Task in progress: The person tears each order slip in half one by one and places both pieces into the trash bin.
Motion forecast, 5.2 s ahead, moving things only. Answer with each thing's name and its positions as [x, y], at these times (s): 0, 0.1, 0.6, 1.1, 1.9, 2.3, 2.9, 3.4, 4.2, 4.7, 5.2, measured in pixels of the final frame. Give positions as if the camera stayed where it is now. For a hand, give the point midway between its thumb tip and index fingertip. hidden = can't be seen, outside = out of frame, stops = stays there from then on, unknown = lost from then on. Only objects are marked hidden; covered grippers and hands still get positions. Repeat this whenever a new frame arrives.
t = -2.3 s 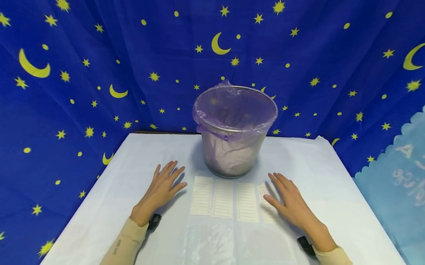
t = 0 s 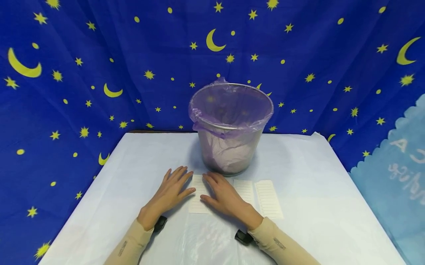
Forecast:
left hand: [192, 181] [192, 181] [191, 181] [192, 182] [191, 183] [190, 181] [191, 183] [187, 187] [187, 189] [187, 186] [189, 186]
right hand: [201, 186] [199, 185] [195, 184] [197, 183] [197, 184] [197, 183] [199, 183] [205, 181] [215, 183] stops

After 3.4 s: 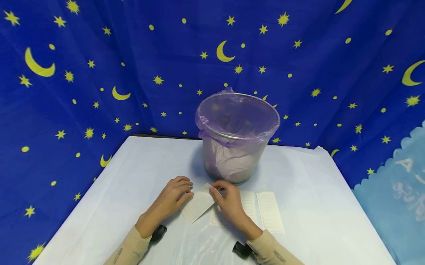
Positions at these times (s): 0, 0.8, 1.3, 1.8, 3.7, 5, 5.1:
white lined order slip: [198, 204] [205, 200] [205, 200] [206, 200] [211, 207] [225, 198] [226, 197]
right hand: [209, 189] [219, 191] [217, 194] [217, 195] [212, 200] [227, 189] [228, 187]

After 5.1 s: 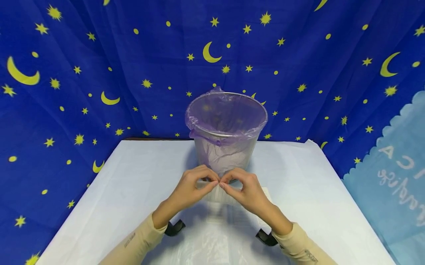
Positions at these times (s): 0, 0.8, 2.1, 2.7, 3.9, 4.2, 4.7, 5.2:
white lined order slip: [218, 194] [226, 166] [237, 133] [239, 115] [238, 106] [238, 108] [239, 111] [223, 118]
left hand: [217, 183] [224, 157] [234, 119] [236, 99] [235, 88] [235, 92] [234, 102] [231, 102]
right hand: [219, 185] [228, 158] unknown

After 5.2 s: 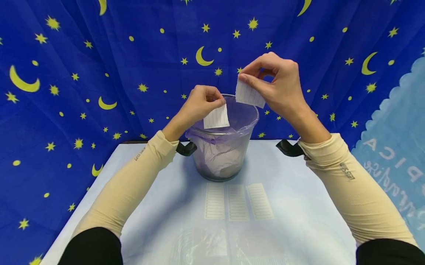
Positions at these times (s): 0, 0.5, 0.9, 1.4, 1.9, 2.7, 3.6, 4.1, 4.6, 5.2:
white lined order slip: [216, 117] [214, 108] hidden hidden hidden hidden hidden hidden hidden hidden
left hand: [222, 102] [216, 95] [214, 96] [204, 97] [185, 95] [175, 115] [182, 138] [185, 146] [186, 151] [189, 160]
right hand: [241, 74] [238, 76] [235, 81] [249, 88] [265, 97] [273, 118] [266, 143] [263, 152] [259, 158] [255, 168]

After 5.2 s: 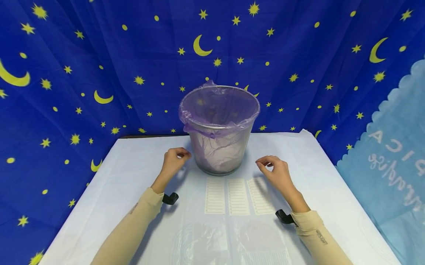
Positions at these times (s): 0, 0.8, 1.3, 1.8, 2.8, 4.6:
white lined order slip: [215, 197] [215, 197] [215, 197] [215, 197] [215, 197] [226, 198]
left hand: [189, 155] [196, 166] [199, 170] [205, 177] [209, 185] [224, 189]
right hand: [256, 163] [254, 171] [248, 177] [235, 188] [236, 190] unknown

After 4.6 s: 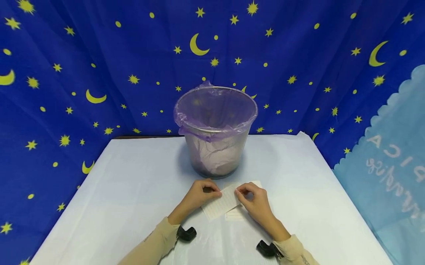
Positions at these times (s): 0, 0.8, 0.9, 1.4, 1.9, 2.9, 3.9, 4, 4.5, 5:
white lined order slip: [222, 202] [221, 204] [220, 204] [222, 201] [221, 203] [221, 192] [223, 178] [223, 178] [223, 173] [223, 168]
left hand: [220, 193] [220, 195] [220, 194] [218, 192] [218, 192] [220, 180] [220, 167] [220, 166] [221, 161] [221, 153]

